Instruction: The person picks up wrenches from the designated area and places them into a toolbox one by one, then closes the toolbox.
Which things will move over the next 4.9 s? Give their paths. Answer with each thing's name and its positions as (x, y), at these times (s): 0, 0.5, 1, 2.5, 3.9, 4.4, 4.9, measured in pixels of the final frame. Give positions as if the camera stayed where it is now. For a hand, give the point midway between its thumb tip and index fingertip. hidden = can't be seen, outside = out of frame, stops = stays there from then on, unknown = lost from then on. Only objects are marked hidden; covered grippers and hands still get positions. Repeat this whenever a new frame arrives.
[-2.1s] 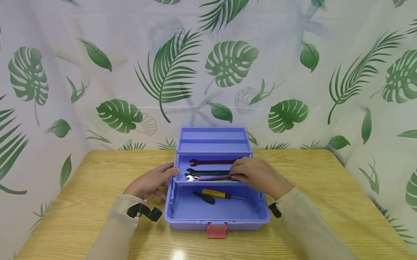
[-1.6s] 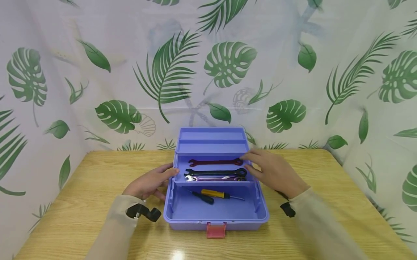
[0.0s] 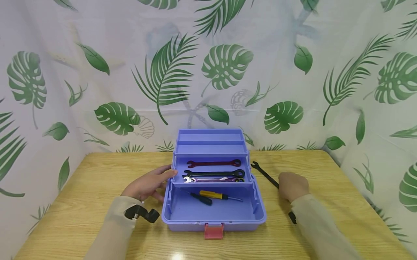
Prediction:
long black wrench: (274, 183) (273, 181) (273, 181) (275, 168) (267, 143) (260, 143) (243, 154)
right hand: (285, 184) (283, 182) (282, 183) (282, 173) (278, 148) (272, 148) (258, 156)

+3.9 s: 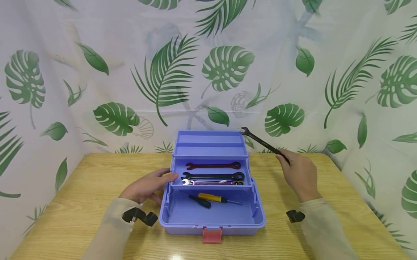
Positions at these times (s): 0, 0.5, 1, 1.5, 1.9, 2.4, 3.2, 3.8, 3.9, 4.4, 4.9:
long black wrench: (267, 146) (260, 146) (240, 157) (215, 170) (209, 172) (205, 174) (201, 175) stops
right hand: (278, 151) (272, 151) (258, 159) (243, 165) (234, 167) (227, 170) (254, 153) (251, 167) (249, 168) (251, 169) (246, 167)

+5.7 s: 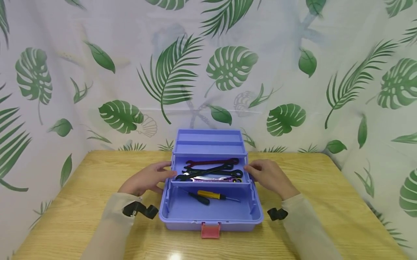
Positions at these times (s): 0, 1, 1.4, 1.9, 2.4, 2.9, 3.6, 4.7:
purple toolbox with white lid: (210, 186) (211, 187) (210, 187) (210, 187) (211, 178) (211, 171) (212, 164) (211, 160)
left hand: (186, 165) (183, 162) (183, 161) (182, 158) (177, 146) (175, 140) (187, 149) (198, 156)
right hand: (248, 166) (250, 164) (250, 163) (250, 159) (252, 151) (257, 147) (252, 143) (244, 158)

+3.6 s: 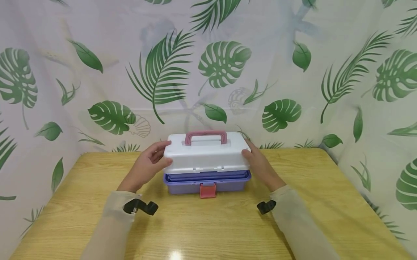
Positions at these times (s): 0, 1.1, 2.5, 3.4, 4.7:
left hand: (181, 149) (193, 156) (194, 158) (195, 160) (182, 145)
right hand: (248, 141) (240, 157) (218, 169) (213, 172) (246, 147)

